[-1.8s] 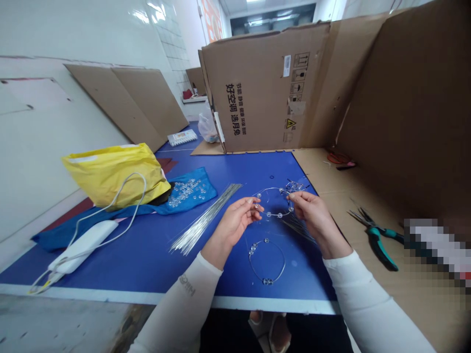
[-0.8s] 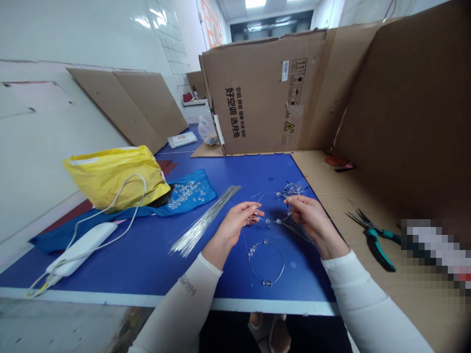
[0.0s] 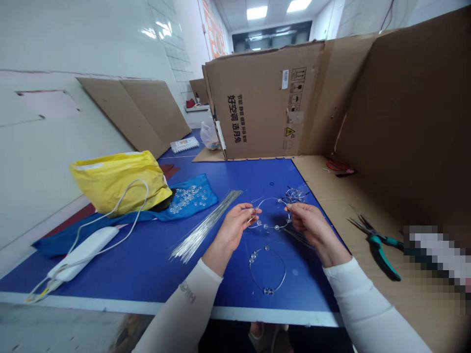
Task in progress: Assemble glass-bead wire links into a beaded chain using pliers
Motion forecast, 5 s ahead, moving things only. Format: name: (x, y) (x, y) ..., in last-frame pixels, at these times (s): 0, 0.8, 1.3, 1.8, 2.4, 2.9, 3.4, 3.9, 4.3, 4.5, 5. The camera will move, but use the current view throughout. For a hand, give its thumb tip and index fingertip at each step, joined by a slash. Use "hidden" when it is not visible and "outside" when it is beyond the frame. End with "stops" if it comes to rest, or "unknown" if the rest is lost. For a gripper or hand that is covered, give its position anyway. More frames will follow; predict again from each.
wire loop with clear glass beads: (272, 214) (270, 214) (269, 214) (269, 216) (274, 218) (272, 217) (276, 203) (271, 175) (267, 173) (269, 183) (273, 179)
left hand: (256, 209)/(252, 207) (258, 211)/(255, 209) (256, 209)/(252, 204) (254, 209)/(255, 202) (262, 213)/(265, 206) (262, 210)/(263, 205) (265, 192)/(258, 189) (256, 167)/(250, 164) (252, 167)/(247, 163) (258, 171)/(253, 167) (261, 174)/(256, 170)
right hand: (285, 205)/(286, 212) (283, 205)/(285, 212) (284, 205)/(285, 212) (282, 209)/(284, 213) (287, 213)/(288, 215) (287, 206)/(286, 211) (295, 196)/(291, 201) (294, 161)/(288, 168) (294, 162)/(288, 167) (286, 170)/(284, 175) (293, 168)/(291, 176)

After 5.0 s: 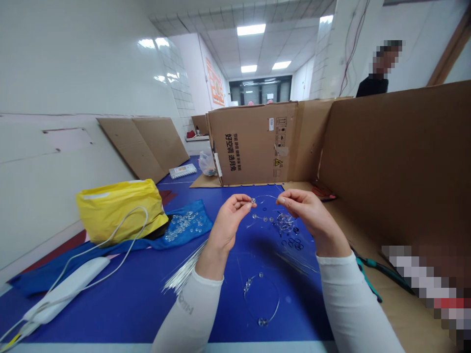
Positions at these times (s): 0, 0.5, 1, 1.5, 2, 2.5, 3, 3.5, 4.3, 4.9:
wire loop with clear glass beads: (263, 208) (262, 212) (261, 212) (258, 212) stops
left hand: (254, 204)/(250, 200) (255, 204)/(254, 204) (253, 204)/(252, 203) (254, 205)/(254, 205) (257, 207)/(255, 208) (254, 203)/(251, 206) stops
right hand: (278, 199)/(278, 205) (275, 201)/(276, 207) (280, 199)/(275, 203) (273, 207)/(267, 208) (267, 213)/(261, 217) (268, 221)/(263, 225) (264, 224)/(262, 230) (269, 210)/(261, 208) (265, 225)/(264, 231) (264, 226)/(264, 232)

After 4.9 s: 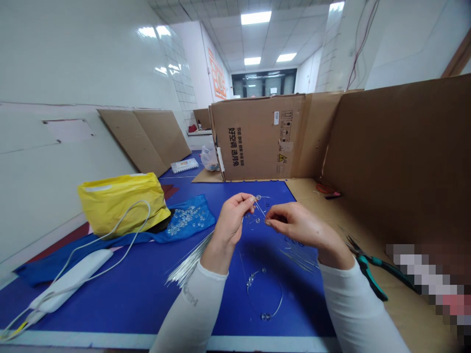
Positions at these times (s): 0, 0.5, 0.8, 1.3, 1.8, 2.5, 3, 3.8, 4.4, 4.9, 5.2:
right hand: (269, 222)/(269, 228) (269, 222)/(269, 228) (269, 222)/(270, 228) (270, 220)/(268, 225) (276, 216)/(270, 220) (279, 206)/(277, 212) (276, 211)/(274, 216) (273, 216)/(269, 221) stops

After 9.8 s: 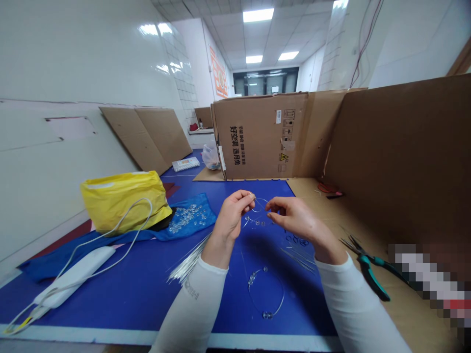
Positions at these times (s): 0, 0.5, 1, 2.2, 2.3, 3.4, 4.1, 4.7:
right hand: (270, 214)/(266, 213) (262, 216)/(260, 219) (260, 209)/(257, 210) (266, 196)/(265, 201) (265, 196)/(267, 201) (265, 196)/(270, 202) (264, 197)/(269, 202) (269, 195)/(273, 201)

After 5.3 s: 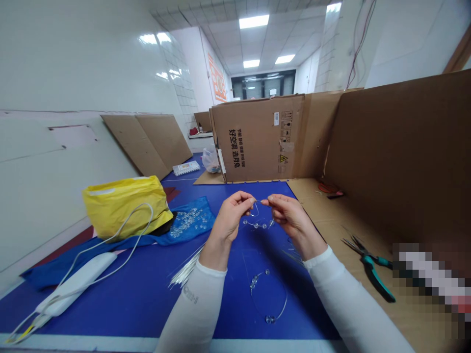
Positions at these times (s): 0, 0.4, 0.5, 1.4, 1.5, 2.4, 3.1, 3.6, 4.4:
wire loop with clear glass beads: (259, 214) (258, 216) (259, 217) (256, 215) (257, 222) (261, 222) (263, 218) (267, 224) (269, 231)
left hand: (257, 200)/(253, 201) (255, 200)/(250, 202) (256, 199)/(251, 202) (254, 194)/(250, 203) (258, 197)/(254, 204) (262, 207)/(263, 211) (262, 205)/(262, 214) (265, 208)/(266, 217) (270, 212)/(266, 222)
right hand: (267, 197)/(271, 202) (265, 205)/(261, 201) (268, 202)/(264, 203) (280, 195)/(281, 196) (280, 195)/(280, 196) (275, 202)/(268, 206) (271, 201)/(266, 203) stops

